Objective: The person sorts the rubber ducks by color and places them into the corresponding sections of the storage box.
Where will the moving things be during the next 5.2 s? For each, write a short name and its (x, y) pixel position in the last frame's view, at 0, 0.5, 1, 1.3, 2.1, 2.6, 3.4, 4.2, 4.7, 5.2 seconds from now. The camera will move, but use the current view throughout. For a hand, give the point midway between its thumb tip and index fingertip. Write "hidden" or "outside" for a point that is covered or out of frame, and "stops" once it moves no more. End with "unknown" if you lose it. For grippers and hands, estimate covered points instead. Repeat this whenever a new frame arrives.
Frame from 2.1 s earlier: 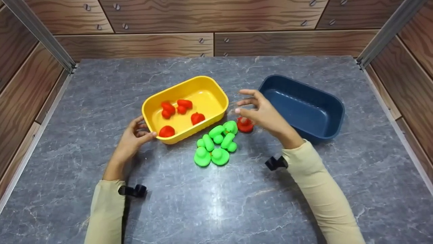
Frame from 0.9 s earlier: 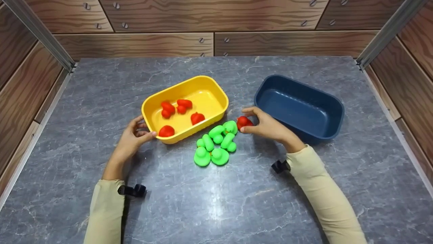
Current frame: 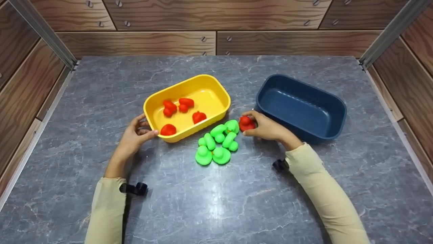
red rubber duck: (246, 123) (246, 125) (248, 127) (247, 124) (247, 109) (237, 100) (217, 91) (212, 97) (204, 106) (204, 106)
right hand: (249, 127) (250, 131) (252, 132) (251, 130) (250, 115) (241, 107) (222, 97) (218, 101) (218, 100) (231, 97)

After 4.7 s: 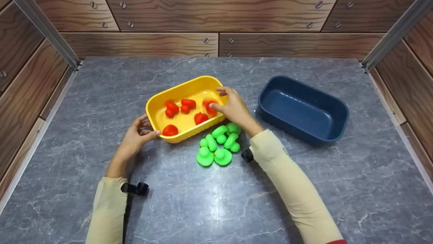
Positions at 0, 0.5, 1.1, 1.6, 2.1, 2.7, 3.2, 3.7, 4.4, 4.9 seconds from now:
left hand: (162, 126) (162, 126) (160, 124) (159, 119) (177, 123) (195, 135) (206, 145) (212, 150) (213, 153) (212, 156)
right hand: (220, 101) (233, 98) (253, 98) (275, 100) (300, 102) (317, 106) (335, 106) (341, 111) stops

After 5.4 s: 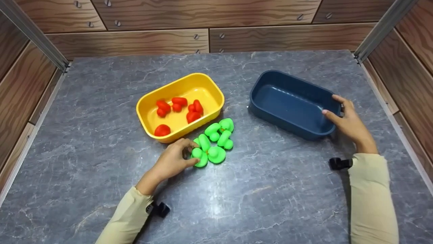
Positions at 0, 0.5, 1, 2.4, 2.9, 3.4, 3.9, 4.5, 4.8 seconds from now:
green rubber duck: (199, 157) (200, 156) (201, 147) (232, 127) (248, 114) (266, 101) (273, 97) (276, 93) (268, 109)
left hand: (206, 157) (207, 155) (207, 147) (237, 125) (253, 114) (270, 101) (278, 97) (280, 94) (280, 94)

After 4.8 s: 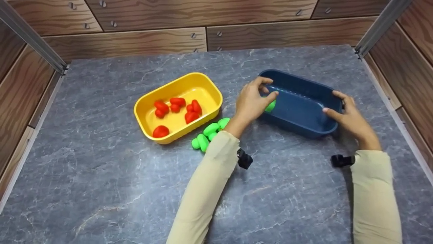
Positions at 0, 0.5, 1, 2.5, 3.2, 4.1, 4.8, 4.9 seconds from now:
green rubber duck: (216, 155) (216, 155) (216, 155) (216, 155) (216, 154) (218, 155) (245, 141) (251, 138)
left hand: (279, 92) (275, 97) (264, 112) (220, 152) (221, 156) (223, 156) (246, 143) (250, 140)

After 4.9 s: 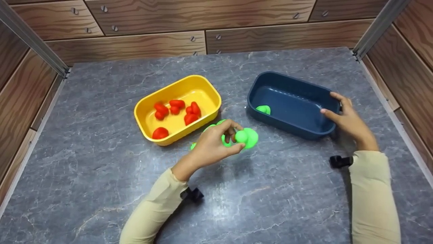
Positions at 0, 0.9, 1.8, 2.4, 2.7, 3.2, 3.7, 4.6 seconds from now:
green rubber duck: (247, 138) (283, 114) (291, 101) (296, 95) (309, 125) stops
left hand: (249, 141) (284, 119) (291, 106) (298, 99) (300, 100) (293, 103) (270, 114) (223, 136)

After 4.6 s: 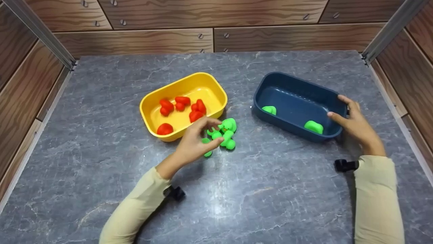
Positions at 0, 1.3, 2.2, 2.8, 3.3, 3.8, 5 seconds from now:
green rubber duck: (206, 147) (204, 146) (205, 147) (219, 137) (240, 118) (266, 111) (300, 103)
left hand: (228, 135) (214, 149) (214, 150) (226, 141) (246, 122) (272, 115) (303, 107)

